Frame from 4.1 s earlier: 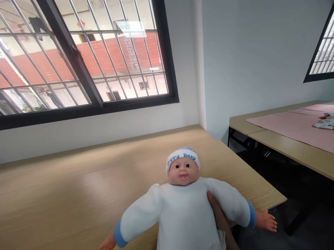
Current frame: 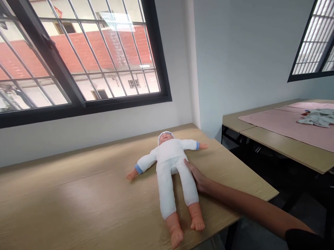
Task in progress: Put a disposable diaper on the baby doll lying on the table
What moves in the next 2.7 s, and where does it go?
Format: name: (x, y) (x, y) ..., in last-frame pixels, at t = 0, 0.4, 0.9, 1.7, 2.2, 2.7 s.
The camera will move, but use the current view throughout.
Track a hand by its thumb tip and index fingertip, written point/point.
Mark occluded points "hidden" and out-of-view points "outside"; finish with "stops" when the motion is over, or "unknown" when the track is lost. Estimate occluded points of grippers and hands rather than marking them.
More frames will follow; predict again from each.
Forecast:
baby doll in white outfit: (172, 165) (173, 166) (171, 162) (165, 160) stops
white disposable diaper: hidden hidden hidden (175, 236) (178, 246) (193, 231)
right hand: (188, 160)/(178, 167) (186, 172)/(176, 192) (180, 169)/(173, 170) (186, 227)/(185, 221) (195, 233)/(192, 223) (201, 193)/(199, 192)

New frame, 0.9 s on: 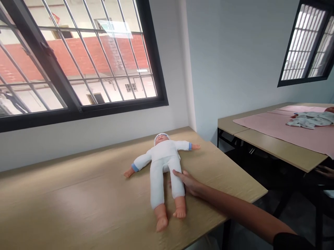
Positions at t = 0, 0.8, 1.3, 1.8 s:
white disposable diaper: hidden (168, 232) (171, 242) (185, 228)
right hand: (175, 170)/(168, 171) (179, 224)/(178, 220) (188, 230)/(185, 222) (194, 192)/(192, 192)

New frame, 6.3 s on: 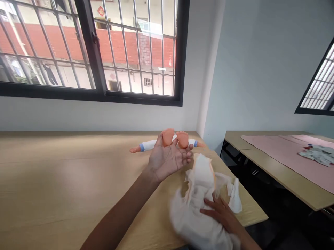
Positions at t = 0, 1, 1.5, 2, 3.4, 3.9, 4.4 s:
baby doll in white outfit: (172, 142) (151, 141) (152, 141) (153, 140) (151, 139) (149, 139) (148, 139)
white disposable diaper: (201, 205) (184, 189) (189, 186) (188, 187) (183, 187) (181, 184) (182, 187)
left hand: (174, 134)/(182, 139) (149, 128)/(159, 136) (150, 129)/(162, 134) (151, 129)/(162, 135) (149, 128)/(159, 132) (147, 128)/(156, 133) (147, 127)/(155, 132)
right hand: (211, 212)/(205, 209) (188, 171)/(186, 166) (181, 169)/(179, 163) (177, 164)/(177, 160) (177, 161)/(177, 155) (164, 172)/(167, 164) (180, 167)/(176, 160)

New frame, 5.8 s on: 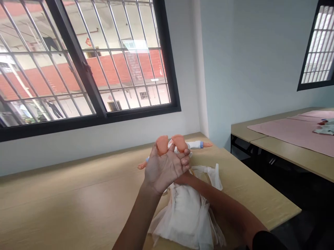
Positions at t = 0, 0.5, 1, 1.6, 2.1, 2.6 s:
baby doll in white outfit: (171, 148) (169, 150) (170, 149) (186, 167) (181, 170) (183, 160)
white disposable diaper: (188, 209) (187, 205) (187, 202) (187, 197) (187, 197) (197, 207)
left hand: (167, 141)/(178, 145) (166, 141)/(178, 145) (166, 141)/(177, 144) (186, 198)/(197, 205) (178, 214)/(189, 209) (179, 163)/(186, 162)

